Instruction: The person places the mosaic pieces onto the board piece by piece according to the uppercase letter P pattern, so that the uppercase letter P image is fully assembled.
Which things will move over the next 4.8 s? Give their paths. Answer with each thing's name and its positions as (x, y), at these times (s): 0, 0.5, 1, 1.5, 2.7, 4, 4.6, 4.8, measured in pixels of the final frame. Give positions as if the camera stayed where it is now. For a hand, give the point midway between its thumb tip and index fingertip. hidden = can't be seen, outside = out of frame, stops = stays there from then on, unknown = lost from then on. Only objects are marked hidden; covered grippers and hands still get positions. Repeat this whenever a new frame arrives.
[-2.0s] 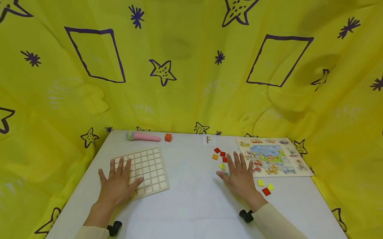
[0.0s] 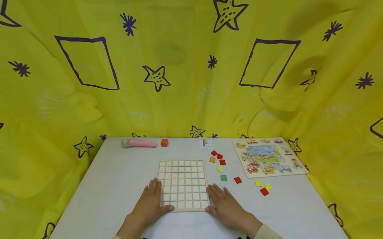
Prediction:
yellow square tile: (220, 169) (220, 169) (219, 169) (214, 170) (209, 161) (188, 164) (187, 168) (187, 168)
right hand: (208, 200) (217, 179) (222, 170) (217, 170) (211, 162) (191, 165) (190, 169) (190, 170)

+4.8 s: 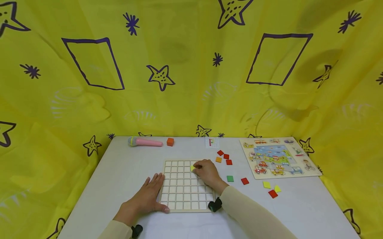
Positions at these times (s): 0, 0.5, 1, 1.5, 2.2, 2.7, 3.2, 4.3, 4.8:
orange square tile: (218, 159) (218, 159) (218, 159) (218, 159) (218, 159) (219, 158) (218, 156) (192, 161) (189, 164)
right hand: (196, 170) (195, 169) (197, 167) (219, 156) (223, 160) (224, 158) (222, 157) (196, 162) (192, 166)

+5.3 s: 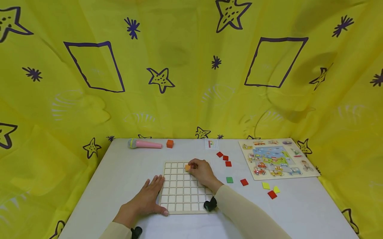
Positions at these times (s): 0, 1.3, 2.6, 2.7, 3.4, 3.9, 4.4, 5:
red square tile: (219, 154) (219, 154) (219, 154) (219, 154) (216, 157) (215, 156) (213, 151) (205, 153)
right hand: (191, 169) (190, 171) (220, 151) (221, 152) (220, 157) (219, 156) (217, 152) (209, 154)

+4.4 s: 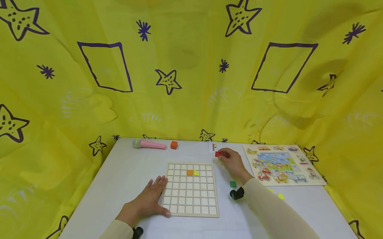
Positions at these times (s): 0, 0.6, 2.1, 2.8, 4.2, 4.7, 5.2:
red square tile: (218, 154) (209, 155) (188, 164) (184, 170) stops
right hand: (222, 155) (213, 157) (190, 166) (187, 171) (188, 171) (202, 163) (224, 158)

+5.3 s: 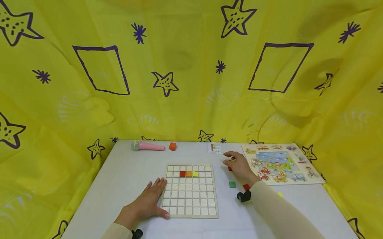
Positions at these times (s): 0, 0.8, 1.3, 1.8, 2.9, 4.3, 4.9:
red square tile: (225, 163) (222, 164) (222, 165) (223, 159) (216, 159) (191, 169) (183, 174)
right hand: (227, 159) (226, 164) (226, 166) (226, 161) (220, 160) (195, 170) (187, 177)

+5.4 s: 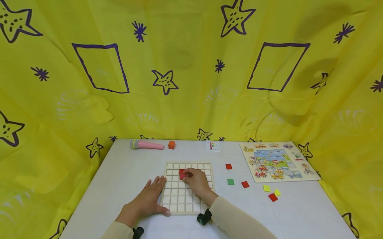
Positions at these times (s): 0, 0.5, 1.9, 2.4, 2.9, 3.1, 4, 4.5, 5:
red square tile: (229, 166) (229, 166) (229, 166) (229, 166) (228, 166) (227, 165) (229, 160) (226, 159) (222, 159)
right hand: (185, 177) (185, 179) (204, 165) (230, 162) (231, 166) (231, 166) (233, 161) (231, 160) (226, 160)

